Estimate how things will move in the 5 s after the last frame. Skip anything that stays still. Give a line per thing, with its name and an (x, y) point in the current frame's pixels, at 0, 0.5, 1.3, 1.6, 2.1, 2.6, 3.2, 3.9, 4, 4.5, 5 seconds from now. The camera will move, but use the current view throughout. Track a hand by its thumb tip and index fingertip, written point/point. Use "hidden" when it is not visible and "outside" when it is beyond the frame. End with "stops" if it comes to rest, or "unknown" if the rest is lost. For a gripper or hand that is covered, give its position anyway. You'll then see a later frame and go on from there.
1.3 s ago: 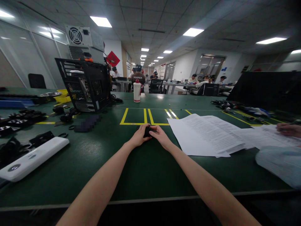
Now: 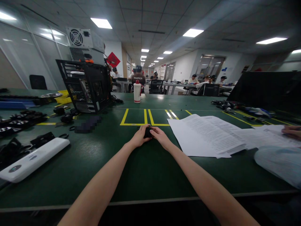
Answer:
black computer mouse body: (148, 132) (147, 132) (148, 132) (147, 132) (148, 131) (147, 130) (147, 129) (146, 129) (145, 129) (137, 129) (105, 167)
black mouse shell piece: hidden hidden hidden hidden hidden hidden hidden (154, 130) (154, 132) (166, 131) (127, 170)
left hand: (150, 139)/(150, 126) (151, 138)/(150, 125) (151, 139)/(150, 126) (150, 138)/(150, 125) (150, 137)/(150, 124) (151, 136)/(150, 124) (151, 135)/(150, 124) (150, 134)/(147, 124) (149, 133)/(146, 124) (140, 133)/(137, 124) (105, 174)/(111, 154)
right hand: (151, 132)/(150, 128) (151, 133)/(150, 128) (152, 133)/(151, 128) (151, 135)/(150, 128) (151, 133)/(151, 127) (152, 132)/(151, 127) (152, 130)/(151, 128) (154, 131)/(153, 127) (152, 135)/(153, 127) (166, 132)/(166, 127) (126, 181)/(124, 160)

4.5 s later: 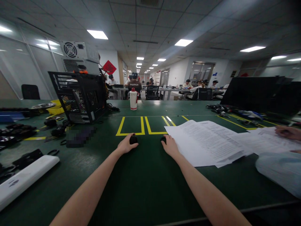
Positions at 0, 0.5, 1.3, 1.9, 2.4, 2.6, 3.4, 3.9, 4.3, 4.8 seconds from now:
black computer mouse body: (134, 139) (97, 189) (51, 225) (26, 209) (87, 175) (103, 166) (147, 142) (145, 139) (144, 145) (144, 143)
black mouse shell piece: (164, 140) (122, 191) hidden hidden (181, 185) (182, 186) hidden hidden hidden hidden
left hand: (137, 144)/(134, 134) (98, 198)/(105, 172) outside/(77, 205) (31, 215)/(48, 189) unknown
right hand: (163, 141)/(164, 135) (121, 205)/(119, 178) outside/(68, 183) unknown

